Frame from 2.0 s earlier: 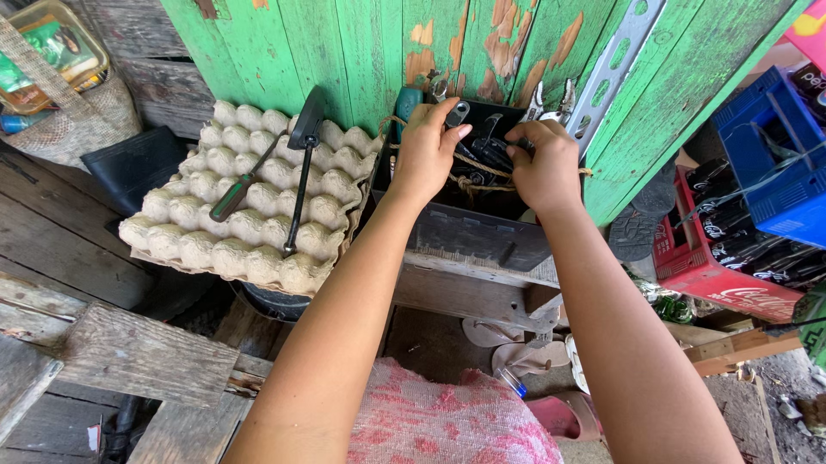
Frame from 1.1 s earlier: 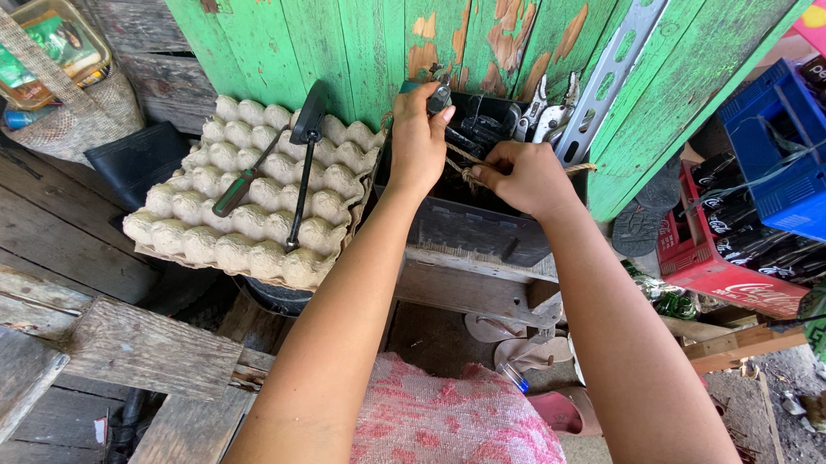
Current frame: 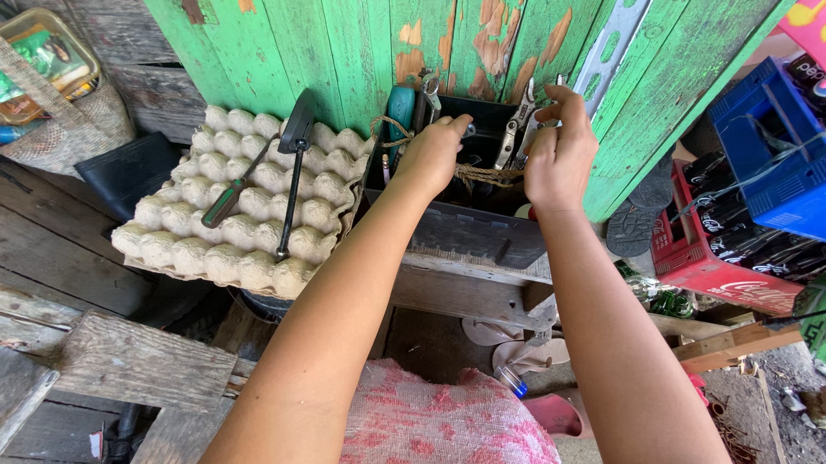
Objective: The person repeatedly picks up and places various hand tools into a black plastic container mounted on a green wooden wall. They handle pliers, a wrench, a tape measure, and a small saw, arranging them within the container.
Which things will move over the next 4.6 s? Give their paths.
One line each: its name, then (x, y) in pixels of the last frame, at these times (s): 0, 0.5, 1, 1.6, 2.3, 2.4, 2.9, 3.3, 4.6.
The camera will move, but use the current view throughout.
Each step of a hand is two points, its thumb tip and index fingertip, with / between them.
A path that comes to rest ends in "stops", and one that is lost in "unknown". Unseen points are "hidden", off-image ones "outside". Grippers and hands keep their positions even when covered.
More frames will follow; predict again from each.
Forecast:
dark gray-handled tool: (467, 130) (486, 131) (499, 132) (497, 140) (502, 139) (502, 140) (492, 132) (489, 152) hidden
left hand: (445, 146)/(467, 119) (464, 141)/(486, 123) (483, 121)/(491, 115) (477, 142)/(504, 127) (476, 139)/(512, 114) (481, 138)/(513, 110) (470, 144)/(493, 128) (473, 160)/(486, 142) (396, 111)/(409, 65)
right hand: (555, 132)/(549, 92) (594, 130)/(616, 86) (602, 137)/(624, 90) (604, 138)/(619, 109) (603, 140)/(604, 115) (603, 138)/(604, 115) (590, 135)/(610, 98) (504, 164)/(490, 134) (495, 153)/(475, 130)

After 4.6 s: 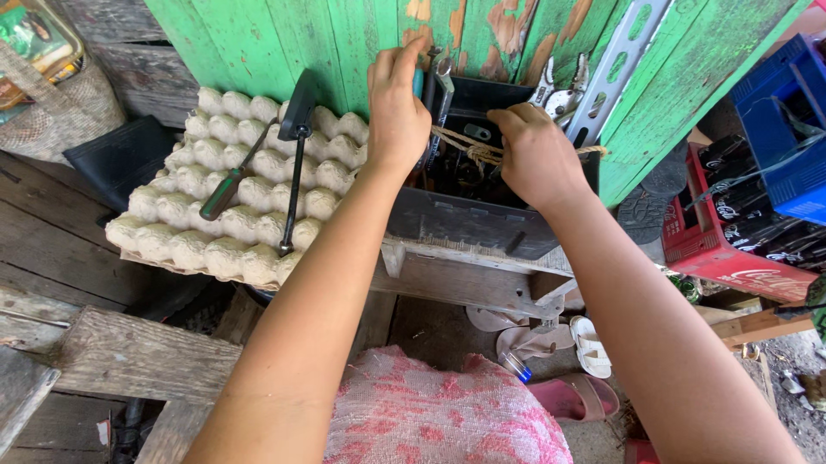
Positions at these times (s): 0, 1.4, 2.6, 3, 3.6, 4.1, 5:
silver ring wrench: (444, 88) (444, 88) (444, 88) (444, 88) (435, 73) (434, 69) (433, 67)
left hand: (406, 92)/(421, 41) (396, 85)/(406, 65) (409, 74)/(400, 39) (408, 85)/(401, 42) (441, 109)/(443, 101) (437, 109)/(442, 92) (446, 103)/(444, 67)
right hand: (513, 137)/(492, 112) (438, 118)/(437, 113) (449, 147)/(446, 131) (439, 170)/(445, 151) (453, 145)/(458, 141) (461, 154)/(456, 143) (469, 85)/(471, 67)

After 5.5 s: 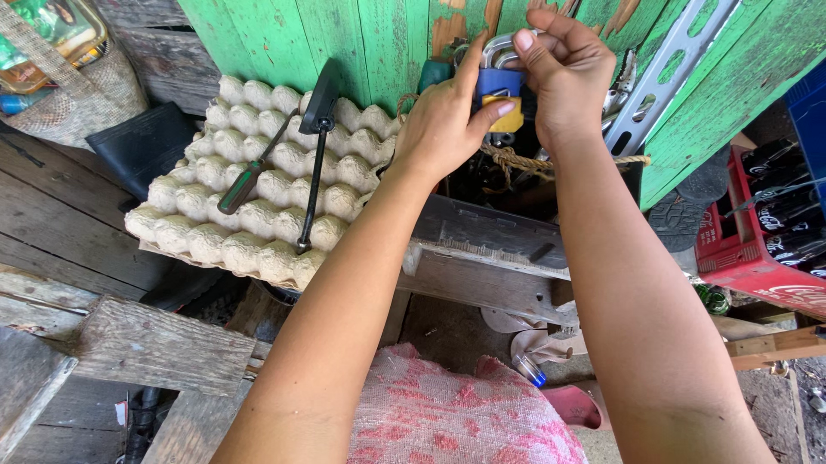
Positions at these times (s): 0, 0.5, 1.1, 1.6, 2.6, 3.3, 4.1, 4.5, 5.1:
hex key set in blue and yellow holder: (499, 88) (504, 98) (492, 87) (510, 105) (494, 83) (523, 64) (520, 51) (503, 67) (476, 58)
left hand: (513, 105)/(477, 29) (506, 110)/(480, 31) (494, 105)/(473, 29) (517, 124)/(522, 40) (496, 85)/(472, 37) (546, 5)/(541, 1) (543, 43)/(522, 14) (491, 72)/(484, 59) (467, 53)/(459, 71)
right hand: (520, 39)/(530, 20) (533, 40)/(526, 30) (493, 60)/(510, 44) (528, 71)/(526, 65) (499, 109)/(496, 83) (523, 85)/(521, 53) (523, 81)/(526, 51) (490, 110)/(518, 61) (483, 101)/(493, 71)

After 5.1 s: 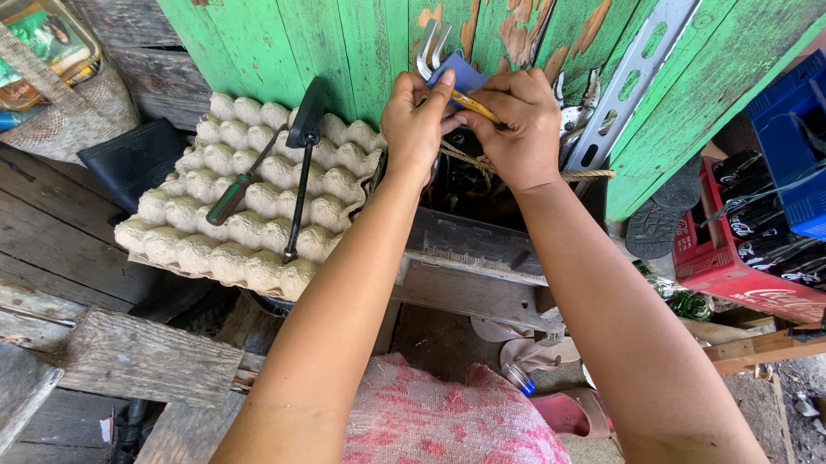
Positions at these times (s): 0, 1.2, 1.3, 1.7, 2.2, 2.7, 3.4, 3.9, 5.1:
hex key set in blue and yellow holder: (454, 77) (491, 84) (490, 84) (511, 70) (494, 76) (487, 78) (495, 88) (497, 82) (470, 88)
left hand: (446, 73)/(439, 89) (491, 99)/(465, 61) (482, 103)/(453, 64) (480, 89)/(446, 48) (492, 106)/(473, 70) (489, 109)/(461, 71) (501, 127)/(482, 85) (485, 117)/(474, 64) (495, 121)/(434, 38)
right hand: (461, 117)/(469, 90) (498, 85)/(491, 89) (484, 101)/(492, 100) (503, 88)/(508, 90) (515, 84)/(495, 78) (514, 82)/(494, 85) (488, 97)/(480, 97) (493, 100)/(488, 81) (489, 103)/(503, 65)

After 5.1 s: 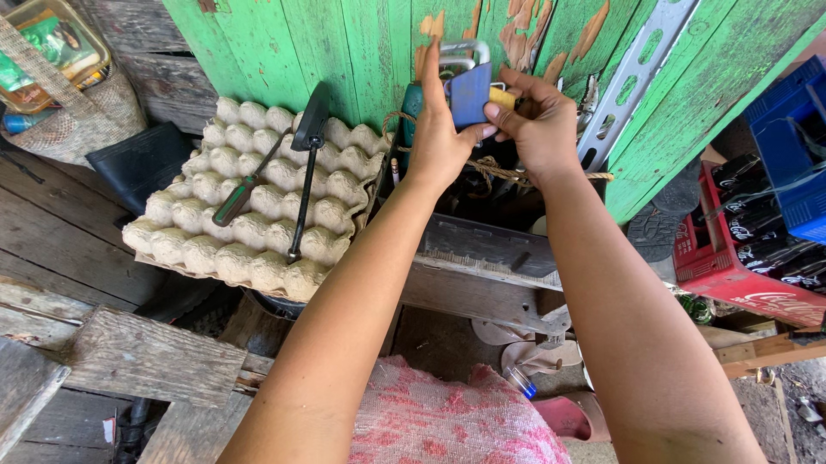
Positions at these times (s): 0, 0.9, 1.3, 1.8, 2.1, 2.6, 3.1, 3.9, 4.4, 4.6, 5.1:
hex key set in blue and yellow holder: (470, 93) (479, 109) (484, 107) (487, 108) (478, 118) (462, 151) (473, 139) (476, 141) (473, 139) (473, 135) (471, 143)
left hand: (495, 125)/(435, 45) (446, 98)/(431, 40) (476, 114)/(475, 88) (479, 120)/(476, 90) (462, 102)/(448, 61) (432, 105)/(438, 62) (439, 105)/(441, 66) (464, 116)/(469, 96) stops
right hand: (489, 108)/(501, 72) (490, 106)/(506, 105) (487, 108)/(507, 87) (490, 104)/(500, 90) (483, 116)/(490, 99) (466, 154)/(465, 134) (481, 136)/(483, 107) (491, 131)/(484, 113) (478, 150)/(467, 116) (472, 146)/(476, 118) (489, 153)/(489, 144)

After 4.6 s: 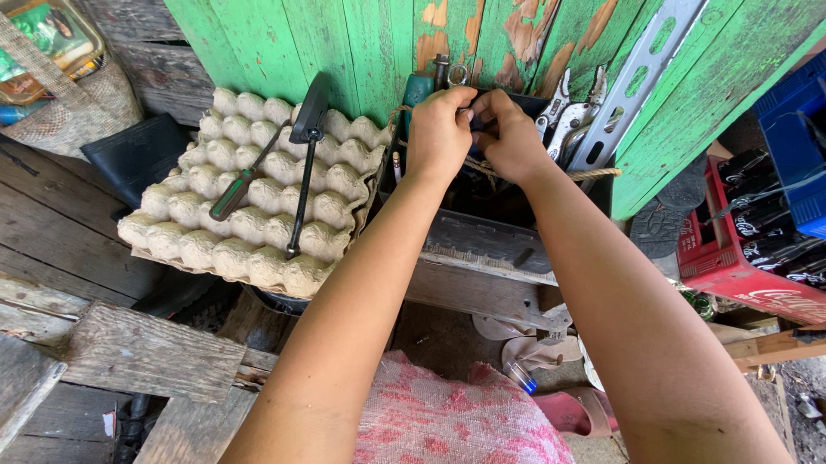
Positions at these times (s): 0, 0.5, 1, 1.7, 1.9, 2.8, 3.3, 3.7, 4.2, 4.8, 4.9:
hex key set in blue and yellow holder: (476, 126) (473, 135) (477, 127) (485, 163) (466, 126) (468, 129) (475, 120) (478, 116) (479, 109) (464, 136) (469, 139)
silver ring wrench: (457, 77) (457, 77) (457, 77) (457, 77) (457, 77) (465, 93) (473, 84) (457, 73) (456, 78) (461, 81) (462, 73)
left hand: (465, 111)/(472, 91) (469, 110)/(470, 90) (477, 111)/(474, 95) (484, 133)/(483, 127) (452, 121)/(472, 88) (446, 119)/(460, 75) (471, 121)/(473, 79) (446, 128)/(455, 81) (445, 129)/(453, 80) (431, 95)/(450, 75) (454, 105)/(469, 87)
right hand: (475, 138)/(479, 109) (492, 146)/(492, 137) (475, 190)/(468, 170) (490, 158)/(487, 153) (493, 157)/(496, 142) (467, 146)/(474, 108) (475, 136)/(479, 104) (490, 116)/(502, 84) (493, 103)/(501, 71) (470, 139)/(464, 109) (473, 140)/(467, 111)

